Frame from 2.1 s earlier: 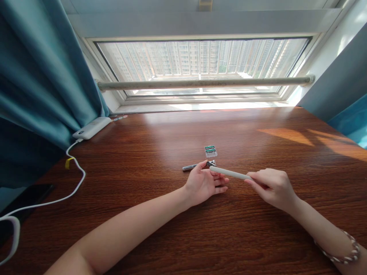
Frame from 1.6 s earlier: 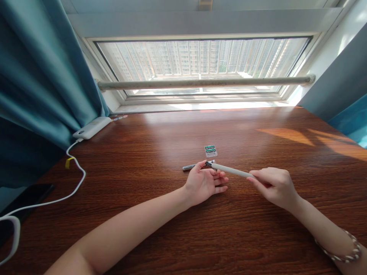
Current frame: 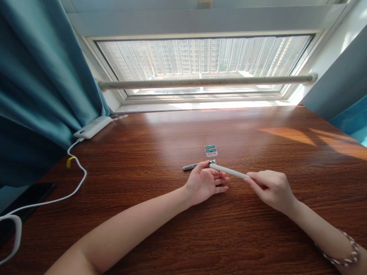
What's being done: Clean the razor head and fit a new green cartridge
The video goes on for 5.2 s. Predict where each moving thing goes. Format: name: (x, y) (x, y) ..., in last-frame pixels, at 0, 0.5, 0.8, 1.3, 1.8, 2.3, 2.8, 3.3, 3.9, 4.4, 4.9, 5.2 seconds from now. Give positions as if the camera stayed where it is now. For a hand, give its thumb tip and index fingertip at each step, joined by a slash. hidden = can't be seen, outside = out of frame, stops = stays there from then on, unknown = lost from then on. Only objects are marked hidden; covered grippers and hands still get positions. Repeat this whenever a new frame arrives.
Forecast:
white toothbrush: (239, 175) (241, 174) (239, 177) (244, 167) (242, 174) (242, 174) (244, 169) (241, 171) (245, 166) (231, 177) (233, 174) (235, 172)
green razor cartridge: (211, 163) (209, 164) (212, 164) (213, 165) (214, 166) (216, 170) (218, 172) (210, 163) (214, 166) (226, 177) stops
left hand: (209, 162)/(222, 172) (207, 161)/(220, 171) (207, 161)/(220, 170) (208, 162)/(219, 171) (215, 172)/(212, 163) (218, 176)/(215, 166) (220, 177)/(217, 168) (208, 159)/(218, 170) (210, 162)/(220, 175) (221, 172)/(240, 186) (222, 171)/(237, 188) (223, 174)/(236, 186)
right hand: (248, 181)/(247, 179) (250, 180)/(250, 179) (250, 181)/(249, 180) (251, 176)/(251, 174) (251, 181)/(248, 181) (251, 180)/(247, 181) (252, 178)/(249, 177) (250, 179)/(247, 177) (251, 176)/(250, 177) (234, 187)/(229, 183) (236, 183)/(231, 188) (236, 182)/(230, 185)

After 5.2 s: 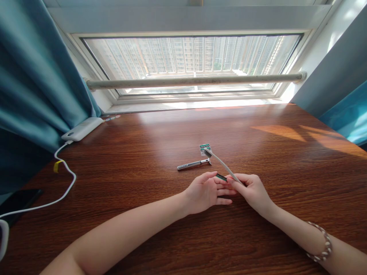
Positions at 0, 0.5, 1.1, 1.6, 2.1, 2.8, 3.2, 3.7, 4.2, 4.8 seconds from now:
white toothbrush: (228, 170) (229, 169) (235, 168) (235, 168) (236, 169) (240, 166) (238, 173) (234, 167) (234, 170) (229, 172)
green razor cartridge: (221, 177) (212, 167) (207, 162) (206, 162) (207, 162) (208, 164) (211, 170) (220, 174) (222, 176) (225, 179)
left hand: (216, 172)/(228, 183) (205, 162)/(218, 172) (201, 159)/(212, 167) (201, 159)/(212, 166) (203, 159)/(212, 166) (212, 170)/(208, 163) (215, 174)/(211, 164) (213, 169)/(227, 181) (215, 171)/(231, 184) (218, 174)/(234, 181)
right hand: (229, 180)/(224, 183) (237, 177)/(233, 175) (242, 174)/(238, 168) (243, 174)/(239, 169) (244, 175)/(239, 170) (248, 173)/(243, 169) (248, 176)/(242, 170) (234, 180)/(231, 178) (233, 184)/(227, 177) (231, 184)/(227, 178)

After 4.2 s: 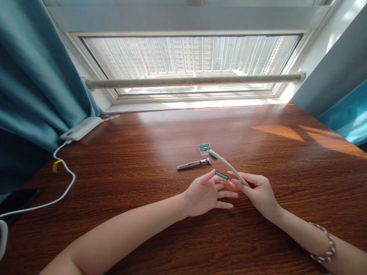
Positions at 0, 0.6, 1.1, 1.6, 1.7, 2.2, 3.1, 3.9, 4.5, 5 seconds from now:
white toothbrush: (234, 170) (229, 172) (231, 173) (237, 171) (235, 171) (242, 159) (242, 164) (243, 153) (242, 155) (241, 155)
silver and black razor handle: (193, 163) (193, 163) (193, 163) (193, 163) (193, 163) (193, 163) (193, 163) (203, 162) (204, 160) (200, 163)
green razor cartridge: (221, 176) (224, 179) (210, 159) (206, 159) (206, 159) (208, 158) (227, 180) (235, 163) stops
left hand: (214, 170)/(230, 184) (218, 174)/(233, 181) (203, 162)/(215, 160) (202, 161)/(213, 160) (202, 161)/(213, 159) (203, 161)/(214, 159) (222, 178)/(234, 184) (207, 167)/(207, 160) (203, 163)/(204, 162) (203, 165)/(204, 161)
right hand: (232, 183)/(227, 176) (231, 184)/(226, 178) (238, 182)/(236, 179) (241, 179)/(240, 175) (241, 179)/(240, 175) (248, 171)/(246, 170) (232, 186)/(231, 182) (239, 166)/(242, 165) stops

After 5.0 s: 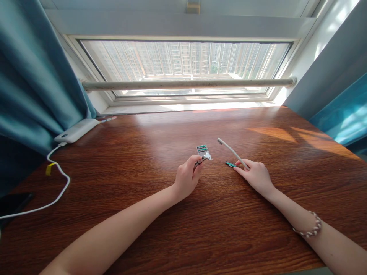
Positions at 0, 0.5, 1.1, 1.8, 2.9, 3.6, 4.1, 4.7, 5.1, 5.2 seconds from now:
silver and black razor handle: (198, 163) (190, 159) (195, 167) (179, 153) (200, 155) (201, 154) (197, 154) stops
green razor cartridge: (230, 165) (230, 165) (229, 164) (229, 164) (231, 166) (227, 161) (219, 159) stops
green razor cartridge: (202, 147) (202, 147) (202, 147) (202, 147) (211, 161) (212, 160) (209, 157) stops
clear plastic cartridge tray: (202, 150) (202, 150) (202, 150) (202, 150) (216, 162) (216, 161) (213, 158) stops
left hand: (201, 165)/(202, 162) (198, 157)/(197, 157) (199, 156)/(200, 159) (191, 147)/(191, 142) (209, 170)/(208, 155) (212, 167)/(213, 156) (210, 164)/(211, 154) stops
right hand: (236, 167)/(237, 167) (235, 167)/(237, 166) (248, 155)/(246, 154) (234, 166)/(231, 158) (234, 171)/(232, 161) (228, 167)/(229, 147) (219, 167)/(223, 143) (220, 167)/(222, 147) stops

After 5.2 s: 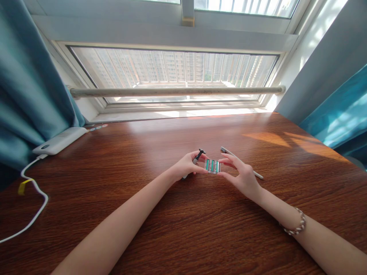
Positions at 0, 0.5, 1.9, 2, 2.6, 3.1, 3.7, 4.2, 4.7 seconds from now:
silver and black razor handle: (194, 161) (195, 162) (199, 171) (200, 171) (200, 171) (200, 166) (197, 176) (204, 201) (201, 196)
green razor cartridge: (218, 167) (218, 167) (220, 189) (219, 190) (221, 191) (221, 176) (225, 172) stops
green razor cartridge: (208, 164) (207, 164) (211, 178) (211, 179) (213, 180) (223, 165) (223, 169) (216, 184) (218, 184)
clear plastic cartridge tray: (213, 166) (213, 166) (216, 185) (216, 185) (217, 187) (216, 175) (217, 171) stops
left hand: (208, 173)/(207, 160) (209, 172)/(207, 160) (209, 186)/(215, 177) (209, 186)/(214, 178) (210, 188)/(215, 178) (212, 179)/(213, 170) (214, 165)/(217, 170) (213, 182)/(216, 201) (220, 194)/(218, 181)
right hand: (221, 174)/(222, 155) (221, 174)/(221, 156) (215, 177)/(213, 177) (215, 177)/(213, 178) (217, 176)/(218, 178) (225, 165)/(226, 167) (227, 169)/(226, 171) (221, 184)/(221, 186) (220, 190)/(214, 178)

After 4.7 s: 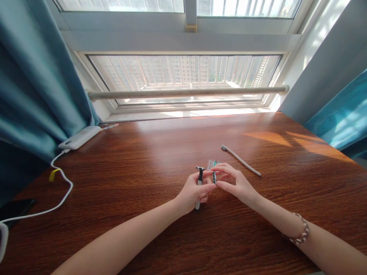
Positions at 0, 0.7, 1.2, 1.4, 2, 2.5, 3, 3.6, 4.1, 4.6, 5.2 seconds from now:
silver and black razor handle: (199, 187) (198, 188) (200, 192) (201, 192) (199, 195) (199, 196) (198, 193) (197, 191) (199, 192) stops
left hand: (216, 185)/(216, 175) (213, 183)/(215, 177) (214, 185)/(220, 179) (214, 187)/(220, 178) (208, 173)/(220, 191) (208, 175)/(219, 188) (205, 173)/(214, 181) (207, 179)/(213, 172) (213, 186)/(214, 170) (214, 187)/(214, 171) (219, 189)/(212, 171)
right hand: (216, 182)/(211, 172) (216, 189)/(210, 171) (214, 188)/(210, 173) (214, 187)/(213, 174) (215, 195)/(208, 177) (220, 192)/(208, 176) (222, 181)/(216, 174) (222, 177)/(215, 170) (214, 189)/(212, 171) stops

